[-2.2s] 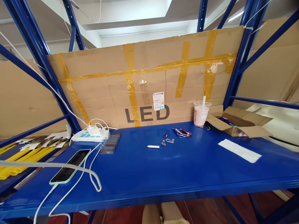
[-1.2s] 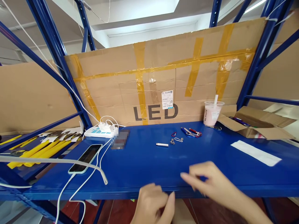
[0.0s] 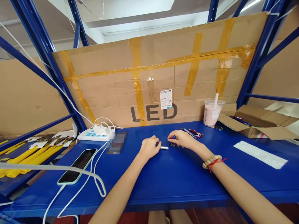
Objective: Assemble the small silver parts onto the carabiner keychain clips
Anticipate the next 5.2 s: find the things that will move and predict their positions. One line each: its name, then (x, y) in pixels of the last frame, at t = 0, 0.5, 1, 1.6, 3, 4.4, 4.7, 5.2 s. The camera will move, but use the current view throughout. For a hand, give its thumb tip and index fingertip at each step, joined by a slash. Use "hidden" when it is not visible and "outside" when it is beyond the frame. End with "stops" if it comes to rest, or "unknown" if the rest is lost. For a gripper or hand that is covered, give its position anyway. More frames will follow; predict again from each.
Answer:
silver flashlight tube: (163, 147) (163, 147) (163, 148) (161, 146) (158, 137) (157, 137) (157, 138) (157, 141)
left hand: (160, 141)/(159, 145) (159, 140)/(158, 143) (161, 141)/(157, 144) (162, 145)/(161, 145) (160, 139)/(159, 137) (159, 139)/(159, 136) (161, 140)/(159, 138) (163, 142)/(159, 141)
right hand: (169, 139)/(169, 141) (167, 142)/(169, 142) (168, 145)/(169, 145) (170, 145)/(170, 146) (163, 146)/(162, 147) (161, 140)/(159, 138) (165, 131)/(163, 134) (167, 142)/(168, 143)

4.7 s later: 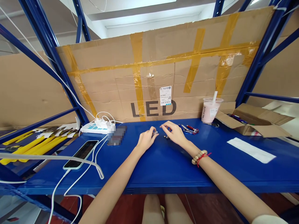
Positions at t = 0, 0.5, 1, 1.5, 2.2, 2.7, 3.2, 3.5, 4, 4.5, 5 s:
left hand: (158, 134)/(156, 132) (160, 136)/(156, 135) (159, 136)/(157, 136) (159, 135)/(157, 135) (158, 134)/(156, 135) (158, 133)/(156, 134) (159, 133)/(156, 136) (160, 135)/(155, 137) (152, 128)/(149, 132) (101, 123)/(107, 123) (105, 124)/(110, 125)
right hand: (162, 126)/(160, 129) (164, 137)/(165, 137) (161, 138)/(162, 139) (158, 133)/(158, 134) (167, 128)/(166, 129) (166, 133)/(168, 134) (165, 136)/(166, 136) (164, 136)/(165, 136) (164, 136)/(163, 137) stops

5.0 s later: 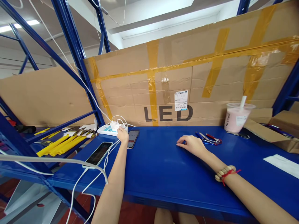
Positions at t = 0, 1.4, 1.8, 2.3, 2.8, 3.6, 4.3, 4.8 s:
silver flashlight tube: hidden hidden (167, 138) (171, 140) (173, 142) (173, 142) (169, 136) (173, 137)
small silver button battery: hidden hidden (174, 135) (173, 139) (176, 141) (177, 141) hidden hidden
left hand: (119, 127)/(124, 128) (143, 124)/(145, 127) (170, 140)/(169, 142) (173, 141)/(173, 145) (174, 142)/(177, 143) (174, 143)/(177, 143) (170, 137)/(174, 135) (174, 138)/(177, 138)
right hand: (178, 143)/(178, 145) (178, 143)/(181, 145) (176, 135)/(175, 135) (174, 139)/(174, 139) (175, 142)/(176, 142) (177, 142)/(177, 142) (177, 136)/(176, 133) (178, 138)/(177, 137)

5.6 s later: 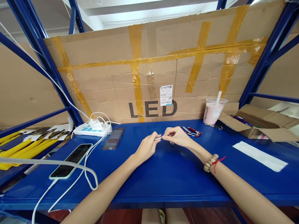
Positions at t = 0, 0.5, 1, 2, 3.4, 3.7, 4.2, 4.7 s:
left hand: (159, 139)/(159, 141) (159, 137)/(162, 135) (159, 137)/(163, 135) (160, 139)/(161, 136) (156, 138)/(155, 135) (157, 139)/(156, 136) (158, 141)/(158, 137) (158, 139)/(159, 142)
right hand: (161, 138)/(163, 139) (160, 134)/(162, 136) (174, 129)/(177, 131) (176, 139)/(179, 140) (178, 139)/(176, 138) (180, 139)/(178, 138) (173, 135)/(176, 135) (160, 137)/(161, 137)

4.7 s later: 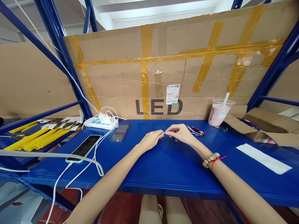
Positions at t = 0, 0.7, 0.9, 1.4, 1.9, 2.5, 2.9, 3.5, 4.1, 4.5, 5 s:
silver flashlight tube: (162, 134) (163, 136) (162, 137) (162, 133) (162, 132) (163, 134) (159, 133) (156, 130) (158, 133) stops
left hand: (163, 134)/(164, 137) (164, 136)/(165, 139) (163, 137)/(164, 139) (162, 134)/(166, 133) (162, 133)/(165, 132) (164, 136)/(166, 136) (160, 133)/(161, 134) (158, 130)/(158, 130) (161, 134)/(161, 133) (160, 133)/(160, 133) (161, 135)/(162, 135)
right hand: (165, 133)/(165, 133) (165, 135)/(168, 140) (163, 136)/(169, 142) (163, 132)/(167, 138) (166, 131)/(165, 131) (168, 131)/(168, 134) (165, 133)/(166, 134) (182, 152)/(178, 148) (174, 150)/(170, 151) (165, 140)/(161, 138) (163, 141)/(166, 143)

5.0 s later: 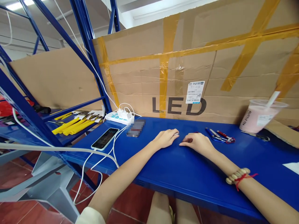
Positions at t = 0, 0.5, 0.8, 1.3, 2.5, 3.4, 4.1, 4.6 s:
silver flashlight tube: (176, 134) (179, 137) (178, 135) (178, 133) (178, 133) (179, 136) (180, 139) (183, 145)
left hand: (179, 135)/(179, 136) (181, 138)/(181, 138) (180, 137)/(179, 135) (180, 135)/(181, 136) (181, 133)/(185, 134) (182, 137)/(180, 139) (183, 139)/(184, 144) (185, 146)/(183, 147)
right hand: (180, 142)/(183, 144) (181, 140)/(182, 143) (182, 136)/(182, 137) (182, 133)/(182, 133) (184, 132)/(184, 133) (182, 135)/(184, 140) (186, 137)/(186, 140) (189, 145)/(191, 152)

